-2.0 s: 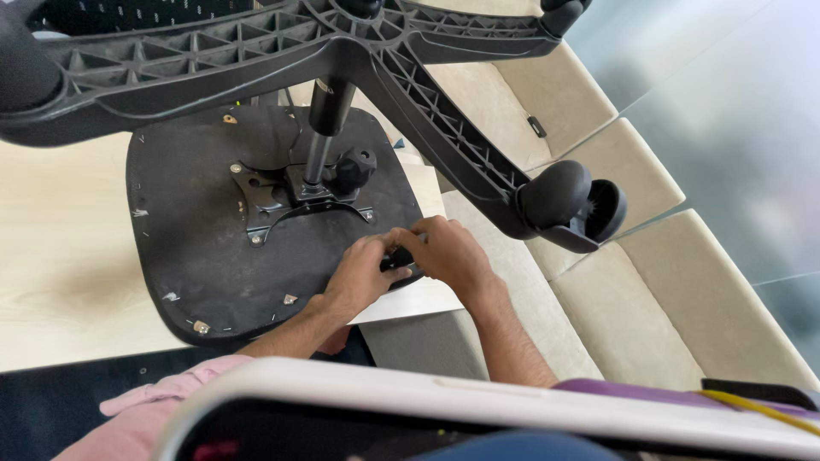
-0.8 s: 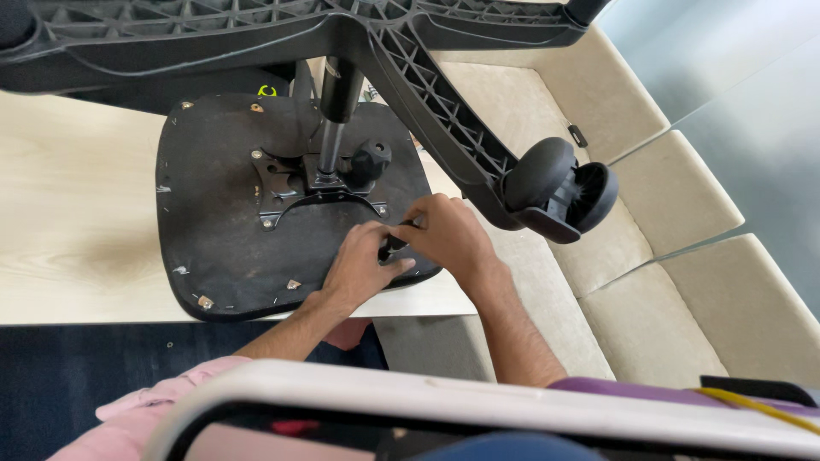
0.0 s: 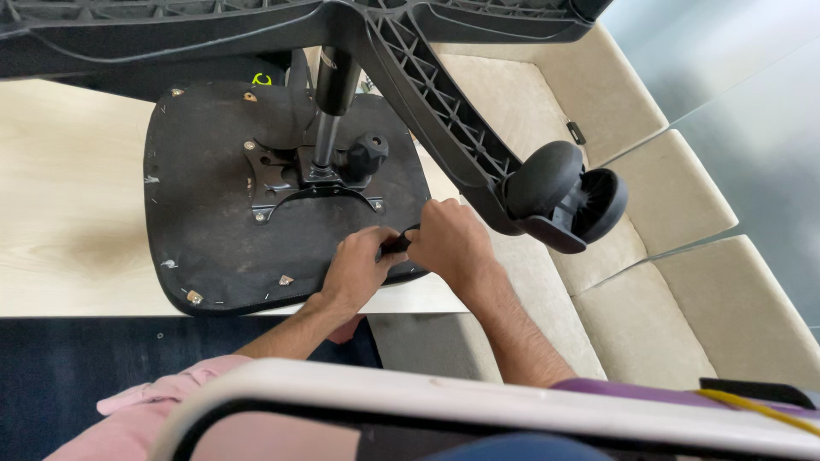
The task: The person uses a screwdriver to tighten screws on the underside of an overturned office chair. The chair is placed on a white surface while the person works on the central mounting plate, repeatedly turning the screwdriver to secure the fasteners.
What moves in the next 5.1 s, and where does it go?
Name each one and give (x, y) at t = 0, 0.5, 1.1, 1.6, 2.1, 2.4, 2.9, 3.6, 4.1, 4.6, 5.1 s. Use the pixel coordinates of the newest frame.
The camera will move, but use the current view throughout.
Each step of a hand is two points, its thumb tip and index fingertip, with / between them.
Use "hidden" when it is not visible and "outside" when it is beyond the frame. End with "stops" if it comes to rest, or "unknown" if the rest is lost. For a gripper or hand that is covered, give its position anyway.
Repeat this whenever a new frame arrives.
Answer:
left hand: (402, 257)/(400, 244) (397, 258)/(401, 243) (401, 260)/(393, 252) (403, 261)/(399, 248) (403, 256)/(398, 246) (404, 260)/(402, 244) (404, 258)/(403, 241) (398, 257)/(392, 244) (387, 250)/(388, 230) (386, 257)/(397, 239) (395, 264)/(393, 243)
right hand: (410, 236)/(436, 247) (417, 249)/(426, 247) (401, 233)/(409, 236) (399, 243)/(426, 249) (405, 233)/(423, 249) (414, 232)/(429, 259) (413, 254)/(423, 247) (393, 250)/(390, 216) (385, 246)/(404, 214) (390, 267)/(399, 247) (387, 226)/(406, 223)

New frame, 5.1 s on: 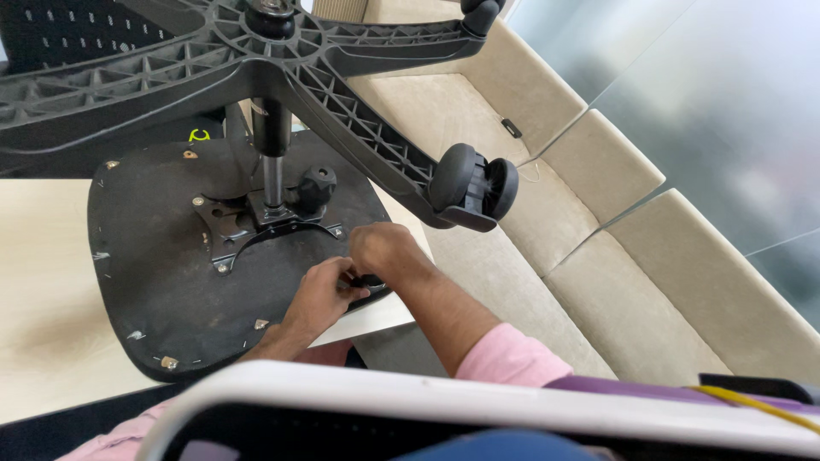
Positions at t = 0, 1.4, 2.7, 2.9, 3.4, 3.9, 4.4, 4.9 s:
black-handled screwdriver: (361, 279) (370, 269) (365, 275) (366, 274) (350, 267) (323, 291) (335, 285) (338, 284)
left hand: (367, 291)/(362, 272) (368, 292)/(363, 280) (361, 295)/(358, 277) (361, 295)/(358, 281) (348, 287)/(343, 269) (342, 300)/(333, 274) (349, 302)/(330, 283) (348, 296)/(335, 273)
right hand: (351, 258)/(369, 251) (365, 269)/(379, 258) (360, 276)/(370, 260) (362, 282)/(379, 273) (344, 268)/(368, 247) (338, 289)/(318, 284) (341, 286)/(342, 271) (358, 286)/(325, 276)

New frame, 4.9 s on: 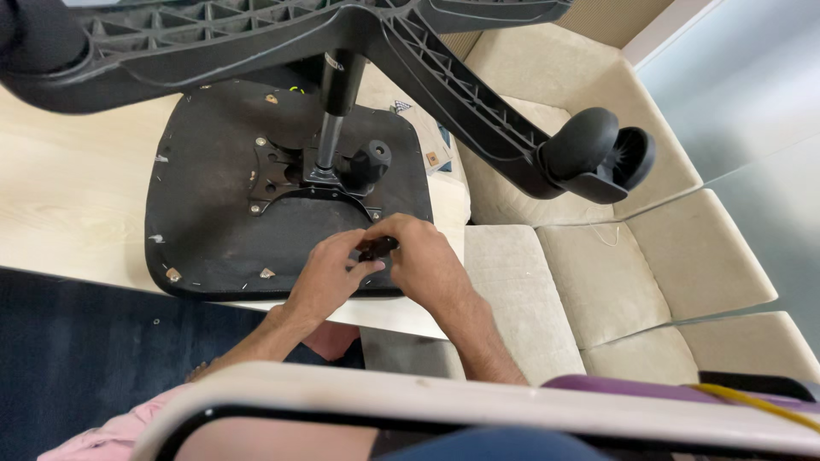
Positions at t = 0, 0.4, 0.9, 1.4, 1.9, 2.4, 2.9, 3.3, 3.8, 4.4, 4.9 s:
black-handled screwdriver: (378, 248) (375, 249) (384, 241) (379, 234) (376, 244) (379, 238) (387, 247) (394, 240) (383, 250) (372, 254) (362, 253)
left hand: (382, 264)/(378, 239) (384, 262)/(375, 240) (387, 263)/(379, 240) (379, 258)/(380, 231) (381, 265)/(383, 227) (381, 260)/(378, 239) (389, 264)/(386, 239) (391, 256)/(393, 242) (366, 277)/(362, 267) (351, 271)/(352, 270) (348, 270)/(347, 273)
right hand: (397, 254)/(369, 235) (379, 243)/(392, 234) (383, 238)/(399, 225) (371, 233)/(371, 205) (373, 236)/(395, 227) (379, 235)/(405, 227) (388, 235)/(407, 233) (383, 236)/(406, 210) (402, 244)/(414, 244) (377, 222)/(395, 245) (386, 256)/(380, 241)

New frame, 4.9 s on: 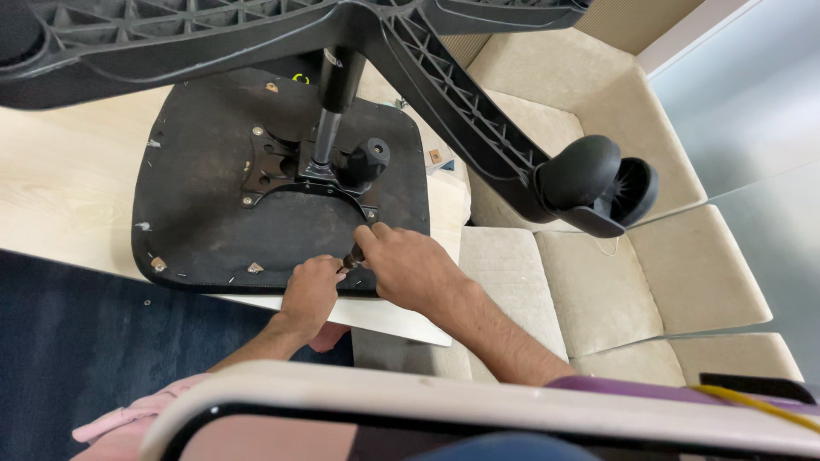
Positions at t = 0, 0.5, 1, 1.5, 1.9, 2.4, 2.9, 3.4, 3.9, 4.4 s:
right hand: (379, 263)/(373, 247) (355, 236)/(383, 235) (351, 226)/(382, 242) (353, 227)/(389, 247) (348, 246)/(378, 257) (383, 269)/(349, 251) (349, 250)/(358, 239) (351, 224)/(371, 251) (382, 261)/(368, 244) (354, 252)/(372, 249)

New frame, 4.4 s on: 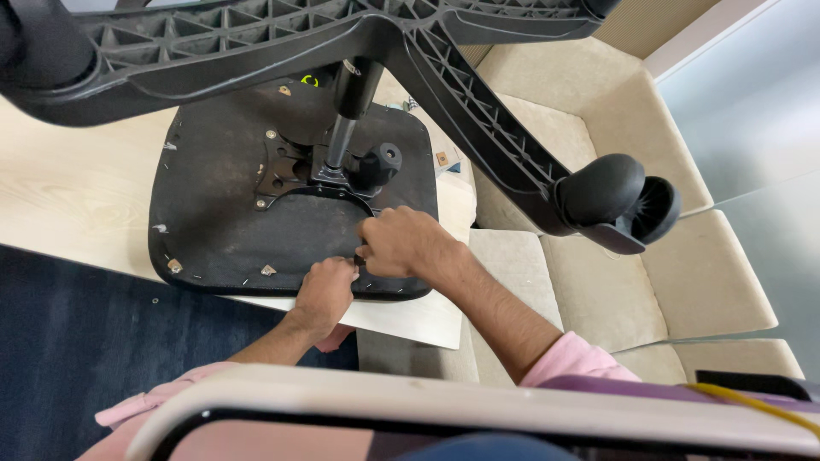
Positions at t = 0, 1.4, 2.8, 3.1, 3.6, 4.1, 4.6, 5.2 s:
black-handled screwdriver: (361, 256) (358, 252) (369, 245) (374, 244) (358, 252) (367, 248) (368, 261) (373, 248)
left hand: (351, 276)/(350, 278) (360, 274)/(346, 280) (356, 273)/(349, 277) (355, 273)/(351, 273) (367, 274)/(358, 250) (370, 265)/(360, 242) (377, 273)/(372, 246) (373, 268)/(368, 235)
right hand: (366, 256)/(384, 252) (361, 197)/(355, 239) (351, 215)/(353, 229) (359, 227)/(382, 222) (363, 250)/(353, 227) (370, 246)/(377, 222) (375, 248)/(379, 226) (378, 243)/(383, 219)

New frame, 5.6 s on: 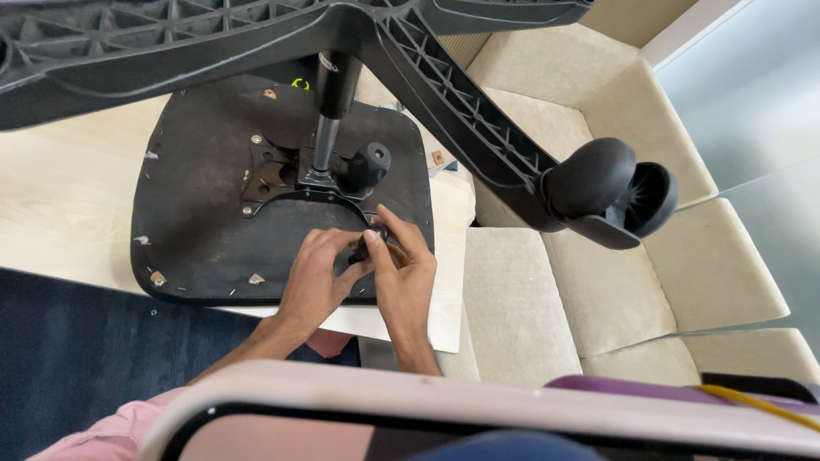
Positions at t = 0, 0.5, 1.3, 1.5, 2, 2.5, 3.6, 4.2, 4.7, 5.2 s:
right hand: (371, 236)/(377, 211) (368, 230)/(372, 209) (362, 246)/(368, 225) (375, 240)/(375, 217) (376, 234)/(377, 215) (364, 233)/(369, 215) (380, 230)/(378, 210) (355, 232)/(362, 215) (373, 240)/(374, 221) (380, 236)/(382, 219)

